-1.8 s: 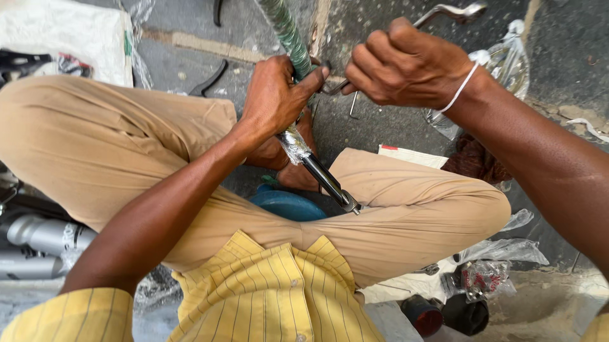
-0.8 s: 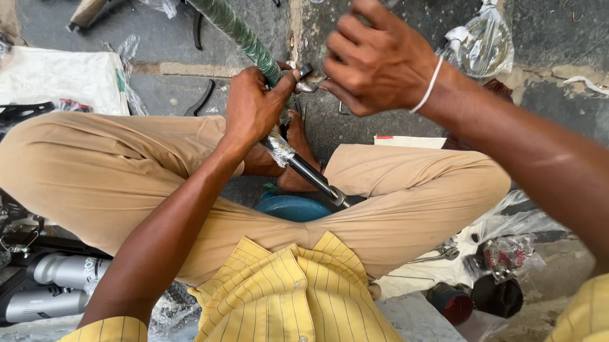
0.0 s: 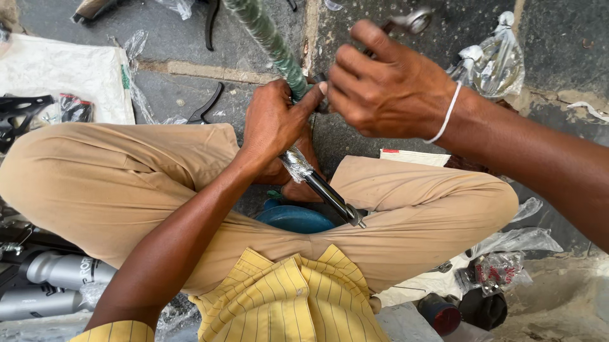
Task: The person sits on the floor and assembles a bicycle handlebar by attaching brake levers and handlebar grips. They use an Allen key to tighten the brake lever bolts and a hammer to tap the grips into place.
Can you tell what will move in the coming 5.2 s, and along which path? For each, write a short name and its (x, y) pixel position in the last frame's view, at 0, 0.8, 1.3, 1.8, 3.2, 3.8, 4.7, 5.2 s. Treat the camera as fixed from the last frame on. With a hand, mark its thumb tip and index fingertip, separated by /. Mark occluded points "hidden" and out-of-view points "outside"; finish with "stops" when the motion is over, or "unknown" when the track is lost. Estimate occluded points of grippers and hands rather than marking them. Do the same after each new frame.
green wrapped handlebar with stem: (303, 97) (288, 100) (302, 98) (296, 101) (305, 94) (323, 83) (346, 175) (352, 252)
silver offset ring wrench: (371, 52) (321, 137) (367, 123) (396, 60) (314, 119) (413, 87) (405, 136) (405, 136)
left hand: (324, 90)/(305, 107) (314, 86)/(288, 112) (317, 89)/(299, 105) (313, 96)/(306, 93) (317, 81)/(310, 84) (336, 100)/(342, 63) (346, 176)/(349, 165) (394, 290)/(372, 248)
right hand: (332, 92)/(353, 76) (338, 99)/(339, 106) (355, 130)/(371, 124) (343, 108)/(365, 79) (321, 122)/(310, 120) (410, 80)/(413, 81) (394, 218)/(421, 215) (387, 291)/(402, 278)

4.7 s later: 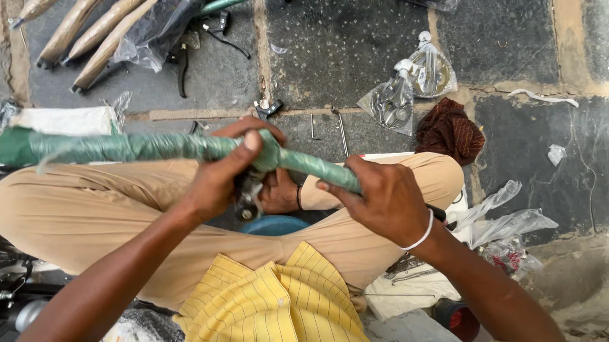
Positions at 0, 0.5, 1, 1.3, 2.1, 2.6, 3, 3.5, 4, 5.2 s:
green wrapped handlebar with stem: (266, 152) (273, 211) (254, 214) (264, 190) (279, 189) (234, 202) (240, 184) (267, 212) (252, 188) (261, 214)
left hand: (251, 140)/(267, 143) (283, 211)/(278, 194) (246, 191)/(261, 192) (253, 171)/(269, 186) (255, 168)/(271, 185) (205, 197)/(245, 195) (216, 167)/(253, 179) (265, 197)/(277, 199) (242, 186)/(259, 197) (256, 204)/(265, 214)
right hand: (328, 191)/(354, 186) (330, 259)/(345, 246) (334, 249)/(347, 243) (325, 178)/(330, 167) (305, 171)/(312, 157) (356, 213)/(352, 198) (331, 216)/(331, 189) (309, 212)/(309, 206) (308, 172)/(301, 156) (327, 204)/(314, 177)

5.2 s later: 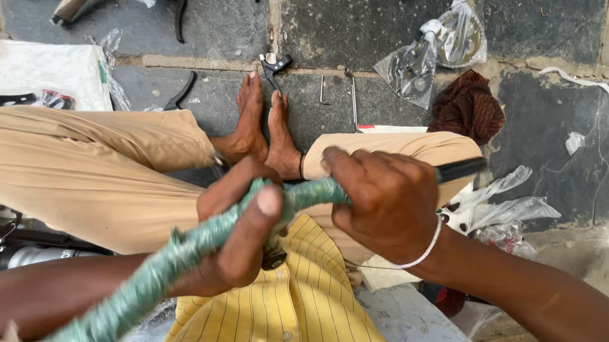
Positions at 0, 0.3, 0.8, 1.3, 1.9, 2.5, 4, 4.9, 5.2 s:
green wrapped handlebar with stem: (271, 199) (265, 157) (260, 222) (263, 217) (243, 160) (261, 162) (251, 169) (200, 164) (242, 161)
black brake lever: (272, 68) (272, 68) (272, 68) (272, 68) hidden hidden (263, 71) (118, 119) (78, 129)
left hand: (267, 190)/(275, 200) (266, 161)/(272, 159) (262, 225)/(258, 219) (276, 207)/(283, 194) (231, 139)/(248, 165) (234, 129)/(270, 163) (242, 155)/(248, 158) (144, 132)/(132, 115) (71, 135)/(112, 132)
right hand: (345, 191)/(333, 160) (312, 169)/(302, 130) (324, 258)/(339, 254) (334, 211)/(336, 211) (355, 169)/(364, 163) (371, 168)/(383, 126) (287, 100)/(298, 93) (222, 172)/(224, 172) (196, 176)/(203, 154)

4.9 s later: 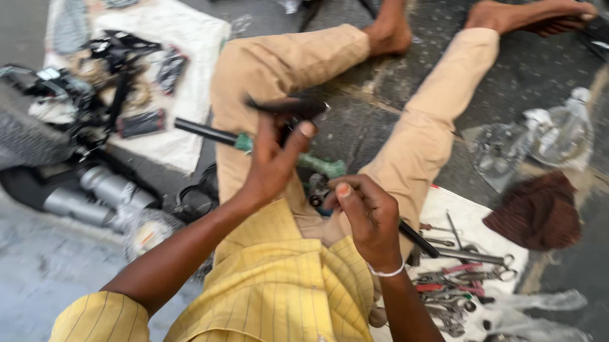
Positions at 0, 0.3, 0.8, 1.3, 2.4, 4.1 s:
green wrapped handlebar with stem: (324, 169) (354, 183) (338, 178) (331, 172) (409, 20) (453, 107)
black brake lever: (288, 107) (257, 102) (242, 93) (191, 90) hidden outside
left hand: (296, 124)/(293, 108) (249, 104)/(272, 114) (225, 99)/(248, 111) (173, 81)/(199, 101) (475, 16)/outside outside
right hand: (340, 184)/(337, 185) (312, 177)/(323, 161) (308, 180)/(323, 159) (279, 163)/(293, 145) outside (603, 48)/(581, 31)

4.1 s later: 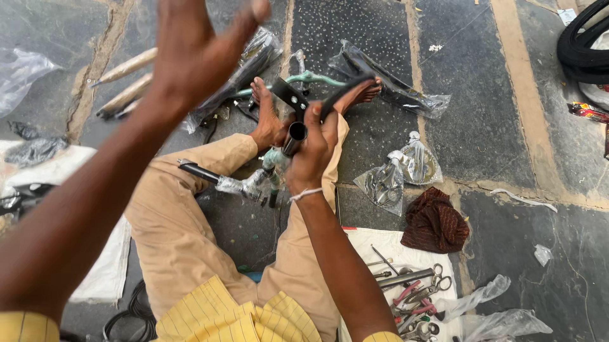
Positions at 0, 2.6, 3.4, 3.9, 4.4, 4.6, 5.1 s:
green wrapped handlebar with stem: (276, 160) (300, 164) (271, 159) (272, 161) (271, 164) (278, 165) (273, 159)
black brake lever: (314, 100) (269, 104) (364, 99) (366, 99) (341, 142) (325, 135) (306, 108)
pink-handled pliers: (409, 294) (458, 288) (392, 106) (412, 104) (365, 109) (391, 119) (422, 123)
left hand: (280, 39)/(273, 25) (300, 114)/(275, 86) (352, 134)/(332, 94) (348, 142)/(327, 102) (333, 148)/(307, 104) (317, 144)/(295, 113) (306, 131)/(293, 114)
right hand: (325, 109)/(317, 103) (483, 325)/(477, 320) (407, 178)/(451, 130) (377, 167)/(391, 119) (379, 146)/(388, 106) (406, 169)/(433, 137) (410, 174)/(443, 142)

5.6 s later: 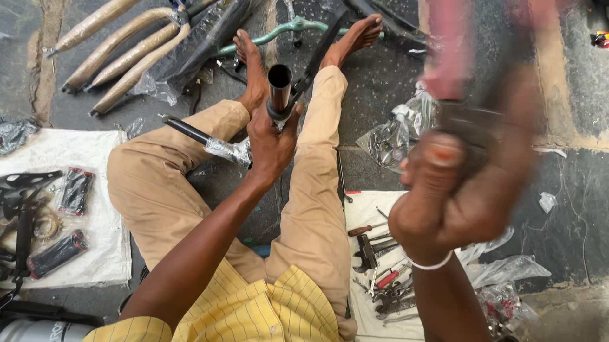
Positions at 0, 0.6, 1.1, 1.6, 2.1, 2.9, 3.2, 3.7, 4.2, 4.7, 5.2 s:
green wrapped handlebar with stem: (274, 138) (242, 104) (276, 157) (267, 177) (268, 183) stops
black brake lever: (303, 84) (191, 36) (156, 184) (167, 178) (174, 182) stops
pink-handled pliers: (471, 76) (473, 153) (386, 253) (382, 255) (393, 247) stops
plastic packet of black and red grips: (57, 255) (57, 255) (57, 255) (57, 255) (57, 255) (63, 263) (57, 239) (264, 224) (282, 243) (280, 249) (289, 252)
left hand: (304, 105)/(291, 93) (238, 75)/(238, 85) (212, 146)/(229, 147) (213, 169)/(228, 173) (149, 216)/(164, 220) (87, 255)/(65, 243) (86, 229)/(57, 220) (253, 218)/(266, 210) (271, 226)/(281, 231) (276, 233)/(278, 235) (290, 238)/(294, 245)
right hand: (408, 136)/(422, 101) (444, 201)/(448, 186) (380, 259)/(379, 264) (365, 263)/(363, 269) (383, 227)/(390, 225) (363, 195)/(367, 189) (291, 197)/(295, 185) (274, 231)/(277, 216) (302, 226)/(300, 231) (294, 239)/(295, 235) (298, 244)/(299, 234)

